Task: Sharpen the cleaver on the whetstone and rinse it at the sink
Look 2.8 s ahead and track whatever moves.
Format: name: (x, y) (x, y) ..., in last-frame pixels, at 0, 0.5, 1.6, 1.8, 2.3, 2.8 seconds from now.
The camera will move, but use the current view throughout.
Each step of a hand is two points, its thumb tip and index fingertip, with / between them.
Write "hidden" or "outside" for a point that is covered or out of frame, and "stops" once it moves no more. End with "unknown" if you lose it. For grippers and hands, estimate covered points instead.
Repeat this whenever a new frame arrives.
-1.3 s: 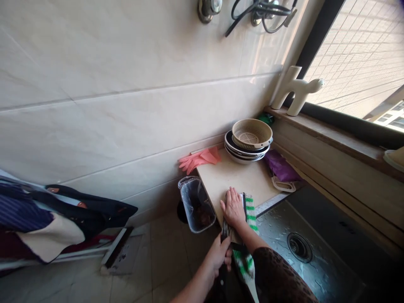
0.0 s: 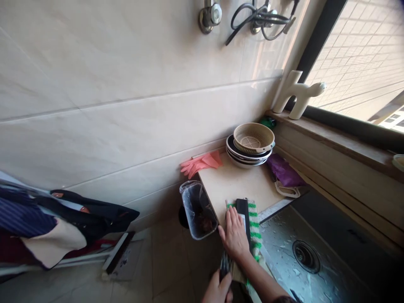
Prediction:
steel cleaver with black handle: (227, 260) (227, 236) (227, 241) (226, 259) (226, 243) (228, 233)
left hand: (233, 255)/(232, 262) (232, 245)/(231, 254) (231, 249)/(230, 254) (232, 255)/(231, 261) (233, 250)/(230, 256) (233, 245)/(231, 251)

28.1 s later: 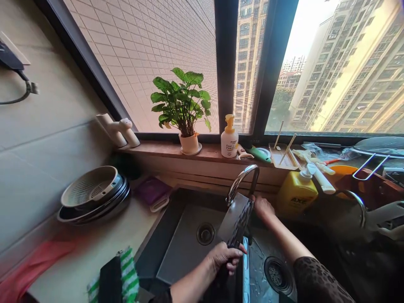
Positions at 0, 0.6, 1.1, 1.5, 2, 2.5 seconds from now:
steel cleaver with black handle: (234, 227) (233, 226) (224, 234) (212, 219) (222, 224) (204, 236)
left hand: (243, 255)/(244, 253) (240, 256)/(243, 251) (234, 267)/(234, 266) (195, 230)/(201, 223) (203, 225)/(210, 221) (213, 262)/(210, 262)
right hand: (253, 195)/(255, 201) (254, 195)/(255, 200) (233, 228)/(230, 215) (248, 221)/(248, 209) (230, 232)/(233, 214) (251, 201)/(255, 196)

